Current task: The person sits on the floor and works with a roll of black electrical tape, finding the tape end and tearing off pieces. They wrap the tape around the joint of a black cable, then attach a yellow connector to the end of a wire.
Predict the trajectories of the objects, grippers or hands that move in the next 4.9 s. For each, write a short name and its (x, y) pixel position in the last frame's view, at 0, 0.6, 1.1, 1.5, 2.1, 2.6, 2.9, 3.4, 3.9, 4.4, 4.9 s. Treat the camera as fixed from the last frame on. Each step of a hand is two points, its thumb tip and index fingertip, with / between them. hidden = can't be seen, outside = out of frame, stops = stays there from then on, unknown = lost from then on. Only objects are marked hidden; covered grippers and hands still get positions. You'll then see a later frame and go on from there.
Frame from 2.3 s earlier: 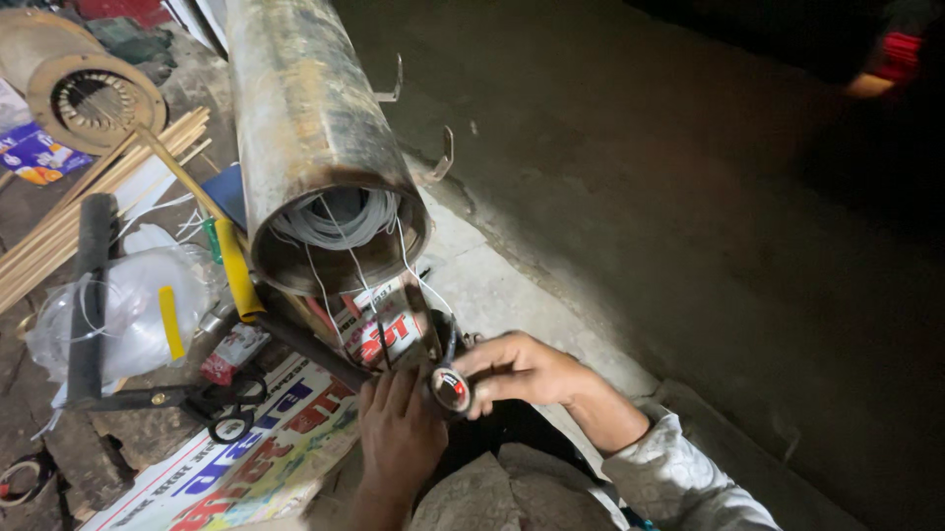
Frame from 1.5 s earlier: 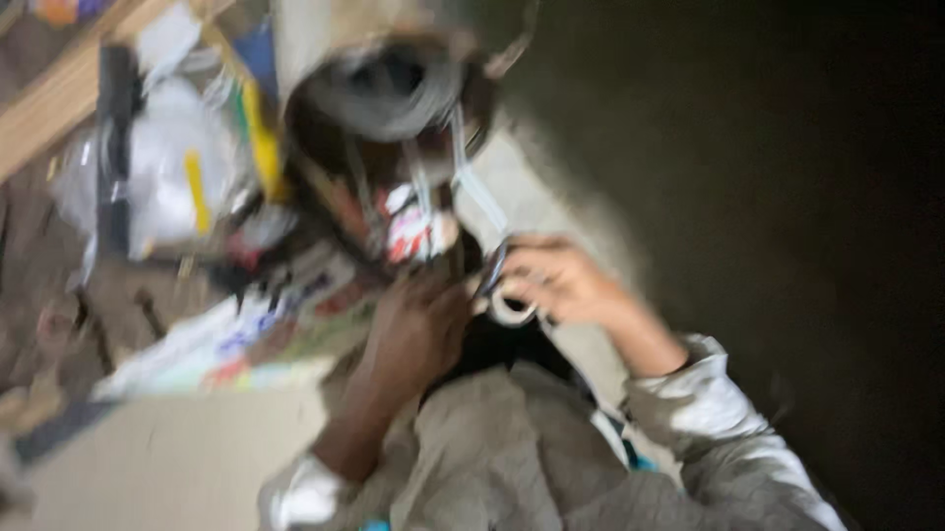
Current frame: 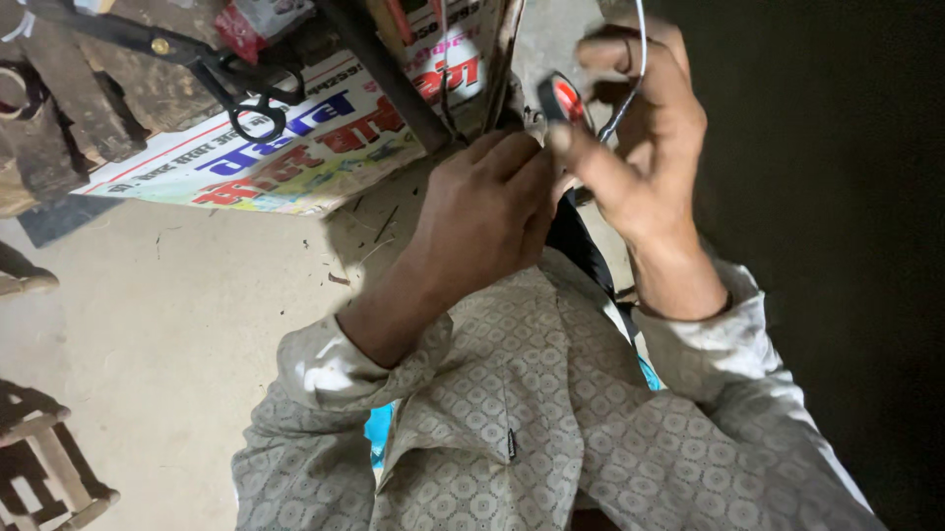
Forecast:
black electrical tape roll: (563, 103) (621, 184) (557, 106) (605, 172) (596, 82) (601, 155) (555, 131) (593, 143) (545, 99) (605, 148) (591, 133)
blue cable with taped wire joints: (608, 127) (589, 137) (606, 127) (587, 130) (597, 141) (578, 111) (580, 98) (568, 113) (579, 114) (573, 116) (562, 117)
left hand: (554, 190)/(548, 169) (553, 175)/(557, 139) (565, 178)/(563, 152) (557, 164)/(554, 135) (589, 166)/(576, 146) (552, 145)/(563, 104) (533, 155)/(536, 123) (544, 148)/(540, 131) (558, 156)/(547, 137) (558, 141)/(550, 115) (552, 155)/(553, 125)
right hand: (558, 137)/(583, 80) (604, 144)/(594, 167) (574, 136)/(581, 120) (597, 146)/(584, 141) (576, 99)/(598, 58) (607, 115)/(591, 148) (575, 159)/(561, 132) (581, 122)/(566, 110) (575, 119)/(587, 93) (599, 119)/(586, 110) (592, 154)/(591, 34)

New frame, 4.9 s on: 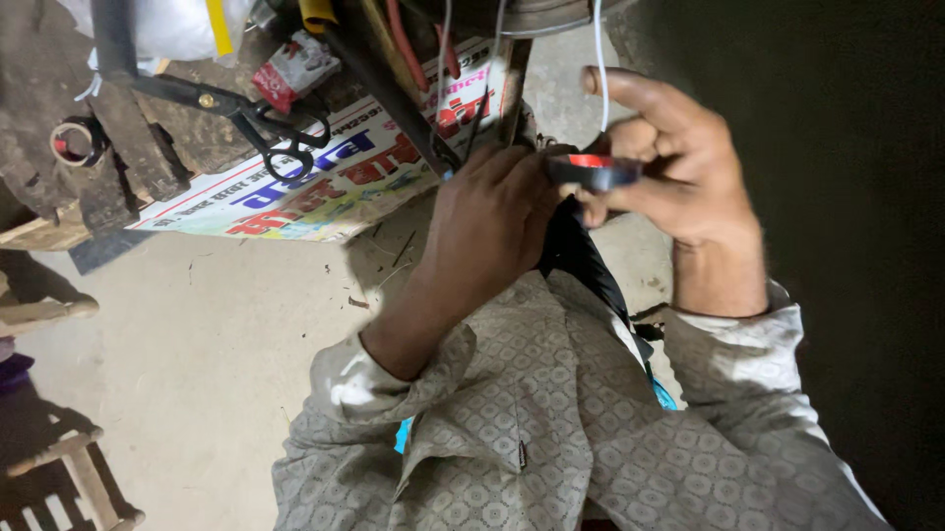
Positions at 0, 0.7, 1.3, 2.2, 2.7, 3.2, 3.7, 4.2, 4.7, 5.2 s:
black electrical tape roll: (592, 170) (585, 124) (627, 176) (635, 161) (586, 110) (642, 162) (594, 85) (664, 148) (612, 72) (663, 124)
blue cable with taped wire joints: (565, 155) (580, 161) (586, 144) (581, 141) (577, 157) (589, 141) (601, 140) (614, 129) (612, 126) (601, 124)
left hand: (557, 190)/(557, 162) (570, 182)/(567, 161) (559, 176)/(571, 134) (552, 168)/(565, 129) (558, 182)/(563, 145) (560, 175)/(570, 134) (596, 181)/(590, 138) (595, 175)/(595, 130) (610, 170)/(606, 129) (606, 144)/(603, 60)
right hand: (594, 189)/(589, 82) (574, 114)/(555, 99) (630, 128)/(606, 116) (624, 121)/(605, 144) (578, 126)/(573, 97) (630, 114)/(621, 130) (601, 98)/(617, 65) (660, 102)/(654, 110) (640, 94)/(646, 56) (653, 86)/(630, 88)

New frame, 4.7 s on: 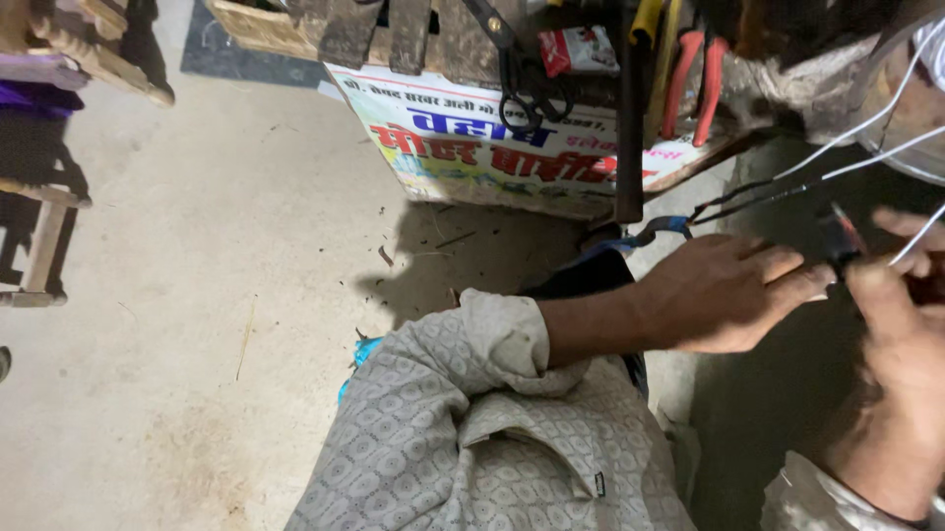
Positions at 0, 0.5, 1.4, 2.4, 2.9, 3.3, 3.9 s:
black electrical tape roll: (842, 236) (856, 309) (741, 391) (660, 396) (651, 379) (649, 374) (727, 274)
blue cable with taped wire joints: (830, 277) (821, 274) (815, 267) (785, 235) (754, 244) (750, 261) (759, 252)
left hand: (794, 308)/(825, 276) (814, 287)/(872, 225) (815, 317)/(860, 277) (675, 218)/(673, 197) (739, 210)/(733, 196) (733, 239)/(699, 231) (706, 229)/(719, 195)
right hand: (857, 268)/(880, 244) (878, 270)/(845, 258) (736, 382)/(726, 352) (658, 381)/(644, 381) (655, 365)/(644, 362) (652, 362)/(642, 362) (750, 273)/(742, 272)

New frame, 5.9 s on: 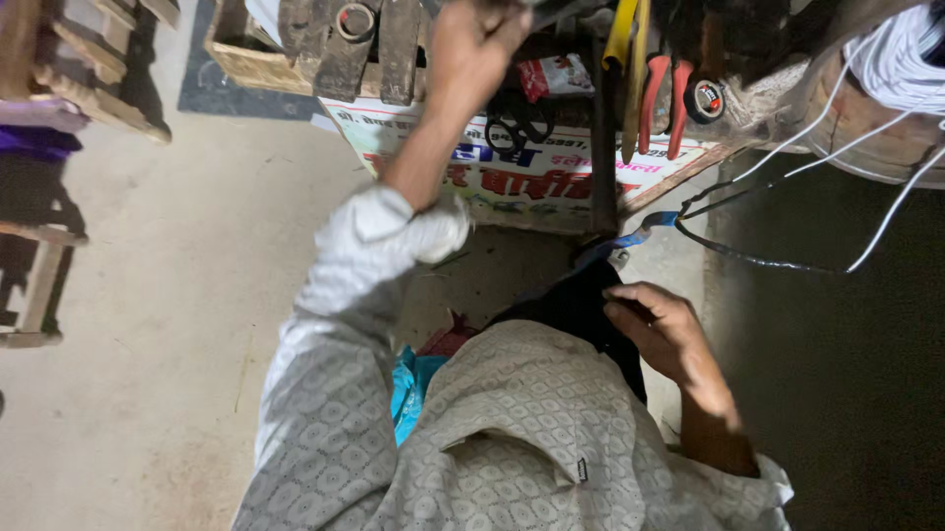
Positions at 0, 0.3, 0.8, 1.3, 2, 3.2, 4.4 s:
black tape strip with yellow backing: hidden (539, 179) (584, 267) (629, 346) (609, 368) (644, 330) (660, 324)
left hand: (532, 17)/(534, 20) (508, 193)/(510, 190) (558, 287)/(558, 288) (602, 387)/(605, 372) (598, 347)/(605, 338) (637, 329)/(637, 335) (649, 322)/(655, 328)
right hand: (613, 313)/(611, 295) (575, 251)/(577, 211) (598, 270)/(594, 249) (640, 344)/(640, 341) (617, 348)/(622, 341) (645, 340)/(649, 330) (656, 338)/(672, 330)

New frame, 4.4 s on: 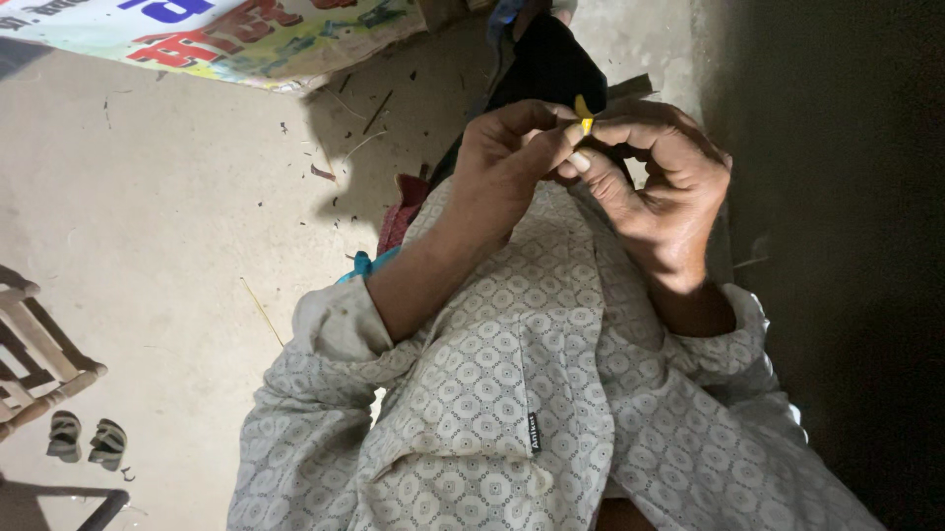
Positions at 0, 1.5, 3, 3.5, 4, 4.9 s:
left hand: (569, 129)/(582, 129) (557, 135)/(567, 127) (525, 130)/(525, 127) (664, 58)/(656, 48) (617, 37)/(608, 49) unknown
right hand: (577, 155)/(596, 133) (595, 149)/(596, 130) (648, 263)/(644, 270) (642, 259)/(640, 267) (756, 192)/(754, 212) (685, 189)/(698, 166)

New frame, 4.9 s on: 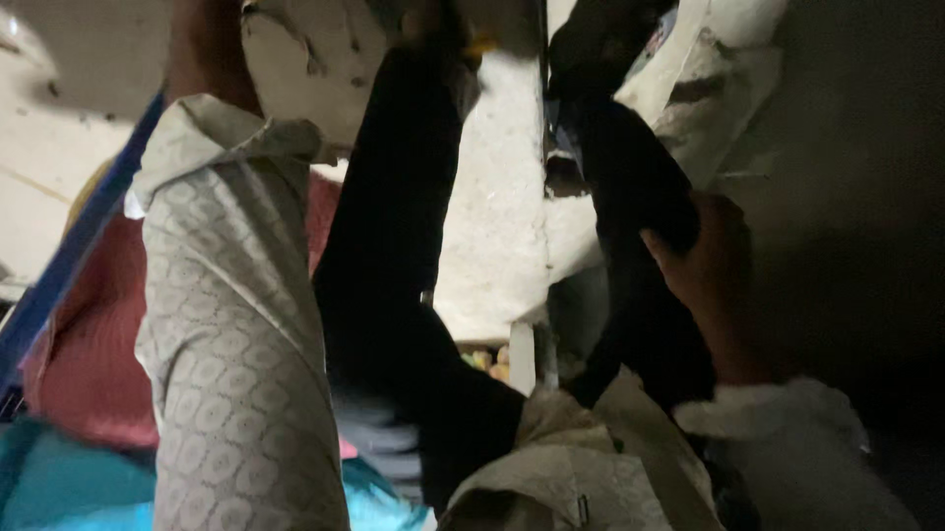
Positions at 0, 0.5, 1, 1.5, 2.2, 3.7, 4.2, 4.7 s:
black tape strip with yellow backing: hidden hidden hidden (120, 458) outside outside outside outside
right hand: (639, 229)/(688, 185) (646, 200)/(701, 161) (632, 194)/(693, 141) (635, 334)/(712, 268) outside outside outside outside

